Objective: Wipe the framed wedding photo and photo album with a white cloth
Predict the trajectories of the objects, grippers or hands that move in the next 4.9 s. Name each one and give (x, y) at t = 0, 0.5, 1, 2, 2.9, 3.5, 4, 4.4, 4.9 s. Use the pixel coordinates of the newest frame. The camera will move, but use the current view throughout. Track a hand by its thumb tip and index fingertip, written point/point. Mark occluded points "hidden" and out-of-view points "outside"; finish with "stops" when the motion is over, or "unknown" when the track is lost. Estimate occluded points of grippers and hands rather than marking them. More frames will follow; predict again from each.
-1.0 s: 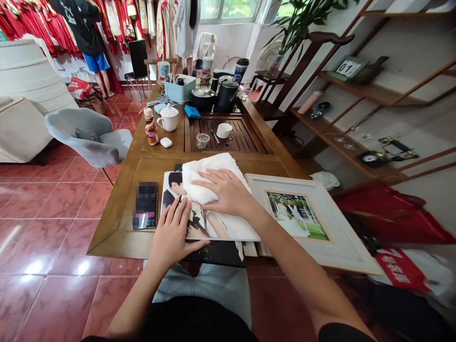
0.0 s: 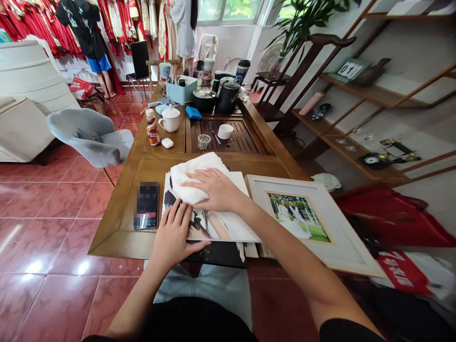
white cloth: (199, 180) (210, 179) (215, 185) (223, 204) (229, 213) (229, 213) (233, 213) (233, 213) (233, 223)
right hand: (191, 203)/(182, 184) (200, 204)/(191, 184) (208, 211)/(197, 192) (219, 236)/(205, 214) (222, 239)/(211, 217) (223, 241)/(211, 220) (224, 242)/(214, 223) (220, 245)/(212, 224) (225, 253)/(214, 231)

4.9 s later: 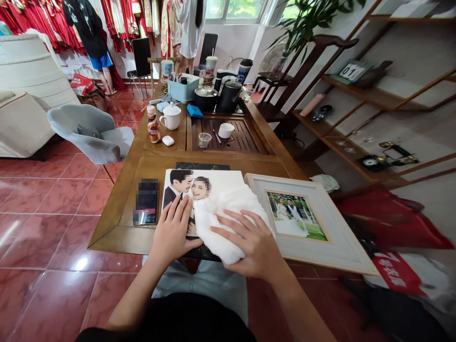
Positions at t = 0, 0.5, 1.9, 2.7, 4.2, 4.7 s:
white cloth: (232, 220) (241, 214) (237, 219) (240, 206) (233, 197) (234, 195)
right hand: (224, 249)/(213, 227) (232, 240)/(223, 222) (234, 245)/(222, 228) (231, 230)/(224, 214) (223, 220)/(215, 206) (221, 214)/(216, 199)

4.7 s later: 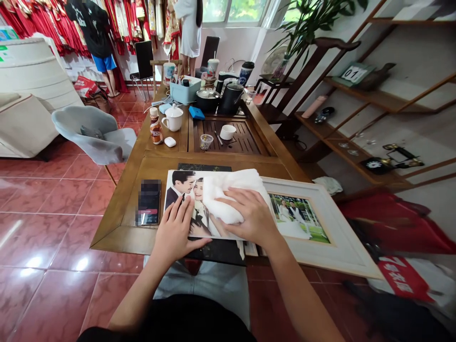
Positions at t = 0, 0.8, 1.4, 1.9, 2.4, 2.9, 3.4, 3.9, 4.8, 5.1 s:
white cloth: (235, 196) (231, 190) (227, 190) (226, 185) (227, 190) (224, 201) (227, 204) (216, 186) (226, 202) (249, 223)
left hand: (210, 238)/(193, 199) (210, 238)/(194, 200) (211, 238)/(194, 200) (210, 238)/(194, 199) (210, 238)/(194, 200) (211, 238)/(195, 200) (211, 239)/(194, 200) (194, 220)/(184, 198) stops
right hand: (222, 214)/(217, 199) (218, 211)/(212, 195) (214, 211)/(207, 195) (213, 207)/(207, 188) (216, 214)/(208, 197) (220, 228)/(208, 208) (224, 233)/(209, 214) (208, 211)/(198, 192) (229, 235)/(211, 214) (255, 246)/(233, 230)

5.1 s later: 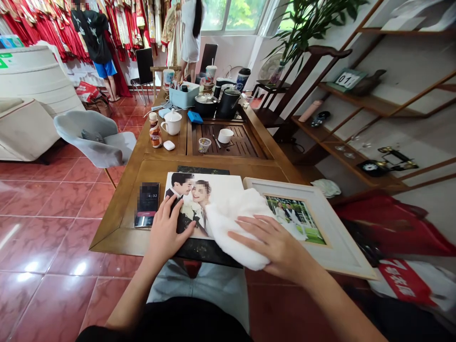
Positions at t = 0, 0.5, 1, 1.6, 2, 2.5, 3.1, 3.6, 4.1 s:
white cloth: (246, 225) (290, 211) (304, 221) (304, 221) (304, 221) (304, 221) (304, 221) (290, 214) (293, 205)
unframed wedding photo board with yellow stand: (209, 206) (210, 205) (209, 204) (214, 200) (246, 215) (214, 217) stops
left hand: (192, 221)/(185, 201) (172, 205)/(167, 191) (168, 198)/(166, 188) (163, 196)/(159, 179) (156, 204)/(156, 186) (165, 213)/(172, 212) (164, 215)/(173, 213) (205, 235)/(209, 217) (211, 235)/(207, 211)
right hand: (253, 248)/(230, 232) (281, 226)/(272, 205) (242, 199)/(240, 194) (258, 196)/(255, 196) (309, 218)/(309, 209) (258, 220)/(252, 226) (256, 223)/(245, 223) (272, 225)/(285, 202) (298, 223)/(297, 201)

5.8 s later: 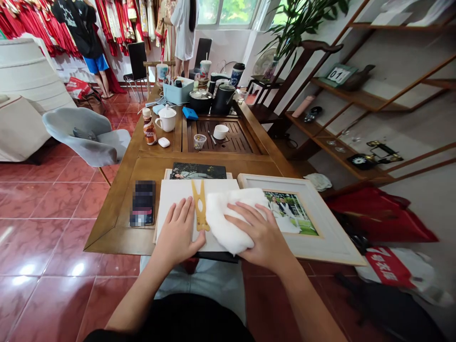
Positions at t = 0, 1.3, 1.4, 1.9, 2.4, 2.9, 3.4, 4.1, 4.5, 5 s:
white cloth: (236, 219) (232, 186) (230, 187) (230, 204) (237, 205) (236, 219) (239, 225) (245, 236) (244, 229) (209, 181)
right hand: (235, 239)/(223, 218) (227, 204)/(222, 188) (226, 206)/(220, 190) (230, 220)/(221, 204) (233, 229)/(223, 211) (236, 240)/(224, 219) (239, 247)/(225, 225) (243, 260)/(228, 235) (246, 248)/(233, 227) (205, 196)/(194, 177)

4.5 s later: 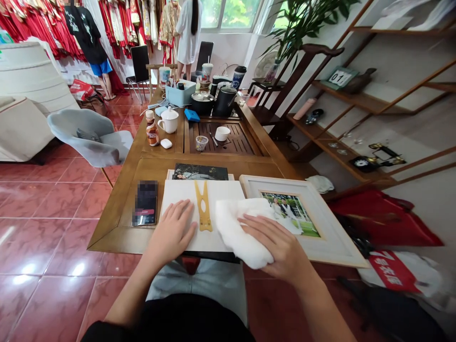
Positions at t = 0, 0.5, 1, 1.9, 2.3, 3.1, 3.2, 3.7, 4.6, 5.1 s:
white cloth: (247, 229) (211, 182) (219, 211) (214, 185) (219, 206) (227, 235) (225, 229) (215, 186) (222, 204) (221, 198)
left hand: (196, 224)/(196, 204) (192, 224)/(192, 203) (187, 220)/(191, 204) (189, 220)/(192, 204) stops
right hand: (248, 249)/(235, 227) (208, 197)/(196, 178) (214, 235)/(199, 216) (207, 202)/(197, 186) (215, 229)/(201, 212) (235, 260)/(208, 237) (231, 251)/(207, 229) (211, 204)/(199, 188) (222, 225)/(207, 210) (218, 219)/(206, 205)

